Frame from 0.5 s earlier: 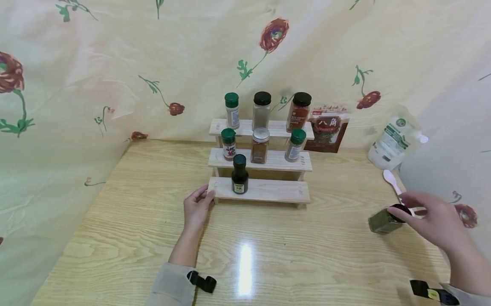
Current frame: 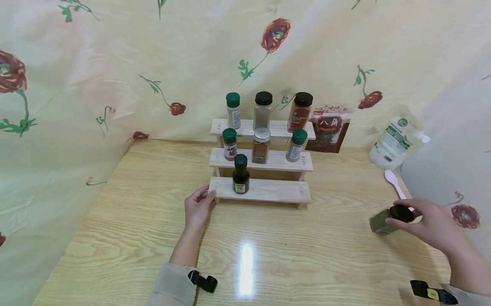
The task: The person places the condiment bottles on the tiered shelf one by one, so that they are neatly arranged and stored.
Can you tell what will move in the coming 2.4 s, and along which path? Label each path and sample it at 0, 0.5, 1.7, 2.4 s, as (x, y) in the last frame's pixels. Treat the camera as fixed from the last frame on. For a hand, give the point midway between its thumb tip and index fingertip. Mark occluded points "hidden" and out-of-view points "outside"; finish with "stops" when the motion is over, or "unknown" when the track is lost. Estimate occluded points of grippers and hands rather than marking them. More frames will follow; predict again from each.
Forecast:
black-capped jar of green herbs: (390, 219) (370, 212) (317, 185) (286, 181)
right hand: (398, 213) (382, 209) (329, 179) (294, 177)

